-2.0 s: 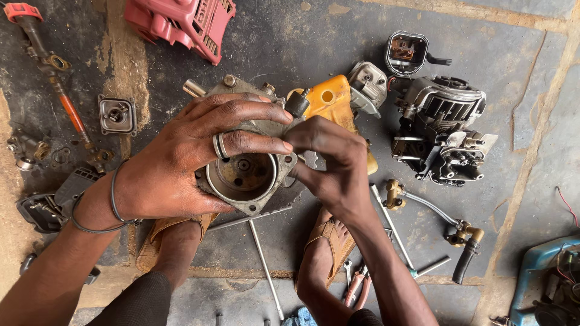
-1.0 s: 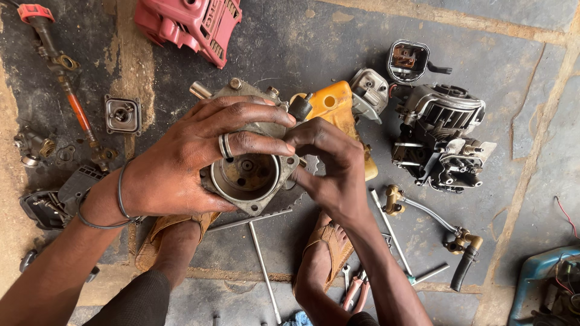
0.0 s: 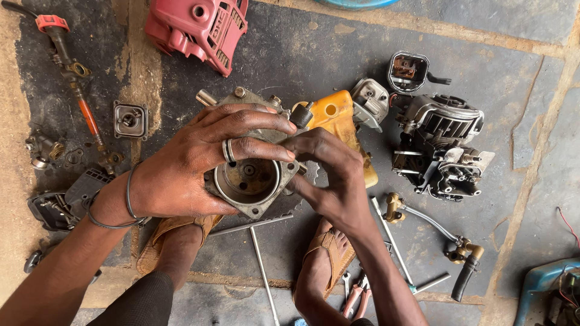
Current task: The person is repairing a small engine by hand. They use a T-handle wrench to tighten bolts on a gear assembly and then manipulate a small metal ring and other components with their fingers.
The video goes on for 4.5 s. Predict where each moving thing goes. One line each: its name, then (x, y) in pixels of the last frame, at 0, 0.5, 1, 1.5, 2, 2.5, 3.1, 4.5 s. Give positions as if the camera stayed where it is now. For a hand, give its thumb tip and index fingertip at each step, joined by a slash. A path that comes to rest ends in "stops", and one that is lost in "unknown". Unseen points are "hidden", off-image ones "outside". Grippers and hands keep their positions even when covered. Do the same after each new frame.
left hand: (258, 218)/(291, 162) (255, 222)/(289, 161) (257, 218)/(290, 161) (254, 218)/(289, 163) (251, 219)/(287, 161) (252, 222)/(285, 162) (248, 221)/(285, 162) (246, 224)/(283, 151)

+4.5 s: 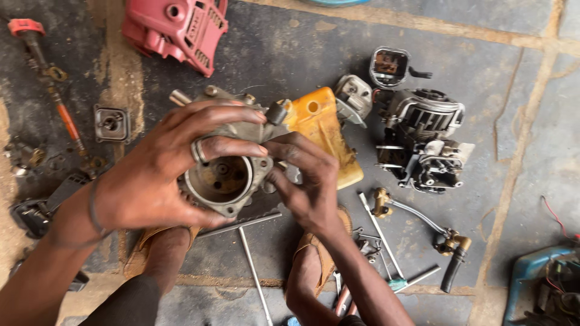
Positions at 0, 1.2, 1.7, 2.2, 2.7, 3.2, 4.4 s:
metal gear housing assembly with sprocket: (227, 159) (256, 155) (278, 138) (288, 130) (297, 120) (296, 125) (292, 132)
long T-handle socket wrench: (384, 243) (394, 220) (410, 214) (570, 310) outside (498, 294) (468, 164)
left hand: (231, 224)/(264, 150) (171, 174)/(269, 154) (242, 172)/(290, 92) (272, 153)/(318, 90) (291, 153)/(341, 97) (292, 152)/(347, 98) (289, 155)/(349, 98)
right hand: (267, 170)/(261, 147) (421, 250)/(432, 259) (480, 260)/(497, 259) outside unknown

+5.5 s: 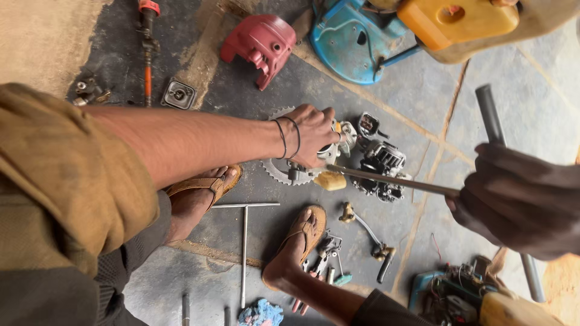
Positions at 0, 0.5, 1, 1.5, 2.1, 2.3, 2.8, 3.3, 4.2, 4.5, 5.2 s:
long T-handle socket wrench: (412, 184) (414, 181) (413, 177) (419, 173) (442, 163) (443, 158) (439, 153) (434, 157) (430, 142) (405, 140) (433, 134)
left hand: (318, 165)/(341, 134) (320, 161)/(336, 129) (322, 162)/(342, 130) (318, 161)/(342, 138) (320, 165)/(345, 130) (318, 165)/(341, 127) (319, 165)/(339, 129) (319, 166)/(342, 128) (321, 164)/(344, 126) (319, 161)/(336, 126) (309, 163)/(325, 120)
right hand: (451, 201)/(467, 194) (458, 183)/(497, 206) (463, 164)/(494, 197) (508, 137)/(490, 162) outside/(544, 173) outside/(538, 170) outside/(531, 156) (542, 157)/(514, 136) (487, 133)/(494, 138) (479, 142)/(435, 142) (473, 113)/(489, 101)

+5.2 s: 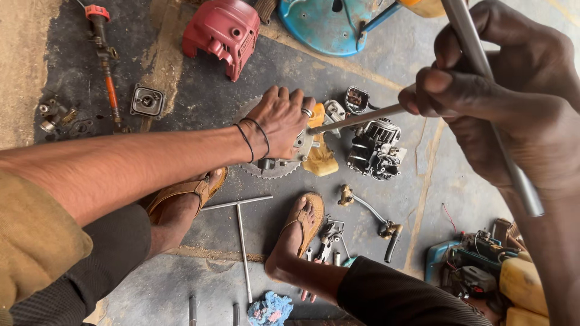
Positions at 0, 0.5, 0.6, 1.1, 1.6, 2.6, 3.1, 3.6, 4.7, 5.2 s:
long T-handle socket wrench: (390, 110) (388, 125) (392, 131) (423, 157) (357, 197) (309, 206) (376, 161) (346, 214) (360, 193) (349, 192)
left hand: (288, 152)/(297, 102) (287, 147)/(297, 102) (289, 147)/(299, 101) (276, 156)/(318, 118) (271, 143)/(323, 124) (268, 137)/(319, 126) (277, 152)/(303, 120) (268, 147)/(303, 117) (271, 151)/(291, 117) (265, 153)/(286, 118)
right hand: (433, 77)/(452, 59) (444, 75)/(457, 62) (447, 60)/(457, 57) (514, 117)/(525, 84) (438, 177)/(455, 150) (383, 227)/(352, 213) (542, 124)/(489, 118) (423, 173)/(423, 151) (401, 160)/(450, 185) (394, 159)/(440, 202)

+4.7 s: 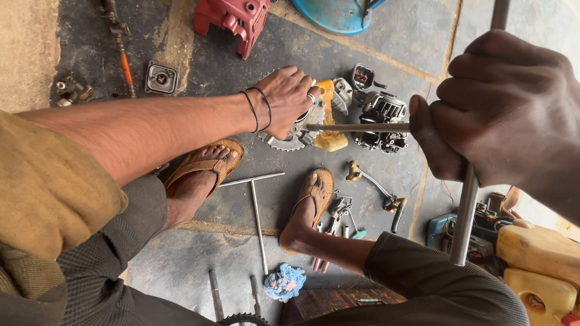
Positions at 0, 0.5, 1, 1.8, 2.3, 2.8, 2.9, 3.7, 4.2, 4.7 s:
metal gear housing assembly with sprocket: (294, 113) (291, 110) (292, 110) (286, 101) (276, 98) (272, 95) (271, 95) (284, 106) (291, 107) (291, 106)
long T-handle socket wrench: (390, 128) (380, 128) (388, 125) (498, 178) (348, 261) (334, 257) (342, 249) stops
left hand: (282, 124)/(302, 90) (277, 126)/(297, 90) (282, 125)/(302, 93) (290, 140)/(297, 89) (278, 127)/(260, 67) (282, 118)/(253, 50) (284, 116)/(252, 53) (295, 106)/(278, 103) (301, 98)/(285, 96) (298, 97)/(286, 96)
right hand: (423, 104)/(469, 126) (417, 103)/(461, 140) (425, 84)/(440, 136) (434, 156)/(430, 145) (367, 228)/(370, 228) (346, 232)/(358, 227) (318, 228)/(326, 223) (311, 216)/(308, 224) (302, 142)/(302, 134) (293, 130)/(291, 121)

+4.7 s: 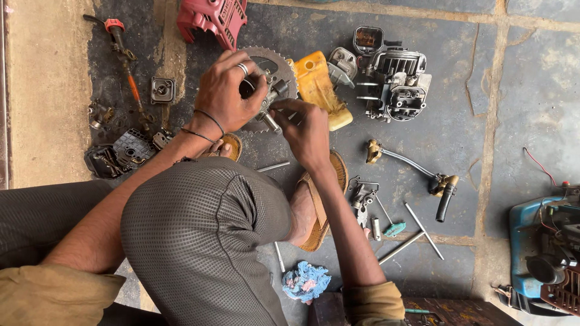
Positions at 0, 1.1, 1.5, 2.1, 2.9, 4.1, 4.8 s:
metal gear housing assembly with sprocket: (260, 91) (261, 89) (261, 81) (259, 86) (258, 83) (263, 85) (263, 78)
left hand: (263, 79)/(252, 82) (261, 73)/(251, 78) (262, 65)/(251, 70) (259, 66)/(248, 70) (259, 69)/(249, 72) (266, 71)/(253, 75) (261, 59)/(249, 67)
right hand: (274, 115)/(273, 107) (279, 105)/(276, 99) (257, 111)/(261, 111) (281, 100)/(278, 102) (255, 118)/(251, 115) (278, 85)/(277, 82) (267, 101)/(275, 108)

